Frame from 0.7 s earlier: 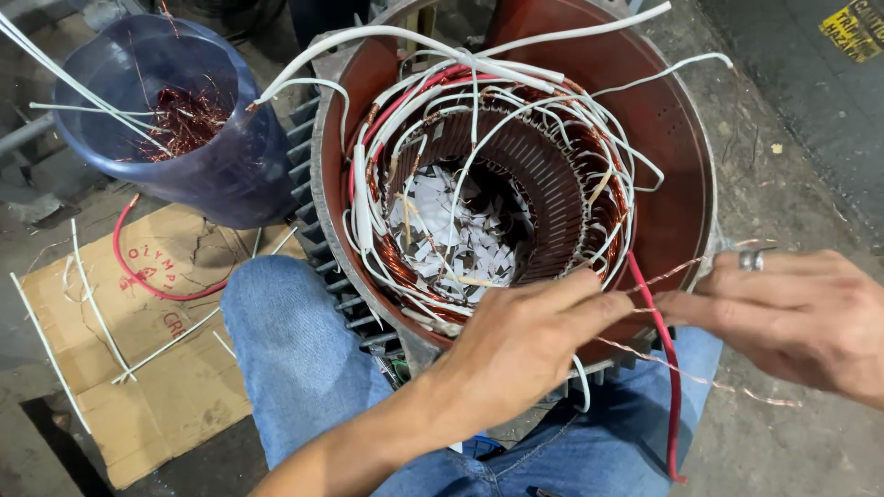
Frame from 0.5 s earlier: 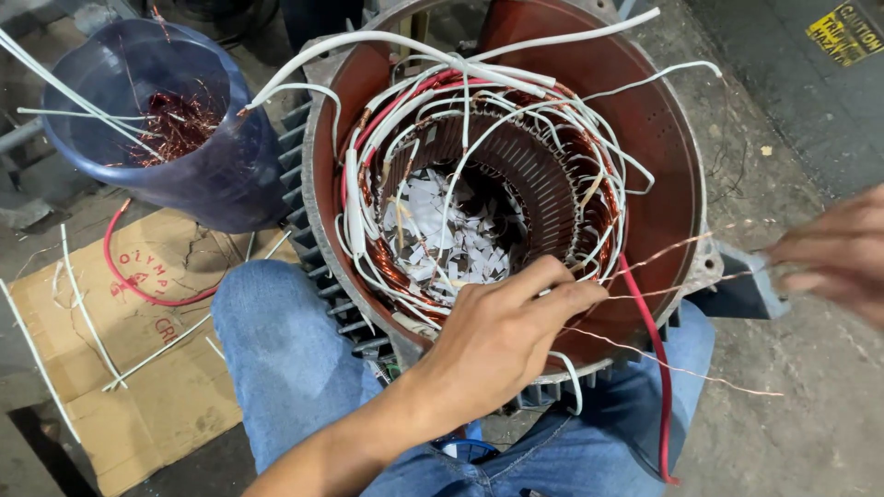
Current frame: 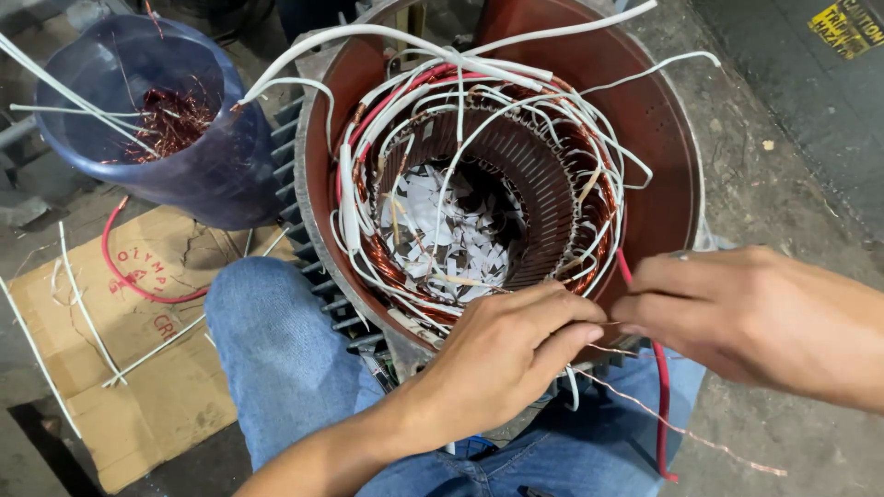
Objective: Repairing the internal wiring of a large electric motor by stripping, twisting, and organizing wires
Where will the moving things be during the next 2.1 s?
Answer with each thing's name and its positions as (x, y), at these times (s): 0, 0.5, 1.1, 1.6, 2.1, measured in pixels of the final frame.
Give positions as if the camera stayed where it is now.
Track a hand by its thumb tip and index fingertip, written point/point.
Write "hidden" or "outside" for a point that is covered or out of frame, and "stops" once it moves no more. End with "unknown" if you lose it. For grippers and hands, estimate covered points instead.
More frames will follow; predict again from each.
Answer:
bunch of bare copper wire strands: (613, 345) (602, 352) (604, 350) (628, 266) (603, 145)
left hand: (594, 330)/(602, 322) (585, 338)/(597, 334) (588, 332)/(593, 327) (526, 259)/(550, 241) (470, 211)/(489, 208)
right hand: (647, 331)/(620, 321) (661, 354)/(630, 318) (654, 337)/(609, 312) (769, 247)/(733, 196) (776, 283)/(753, 252)

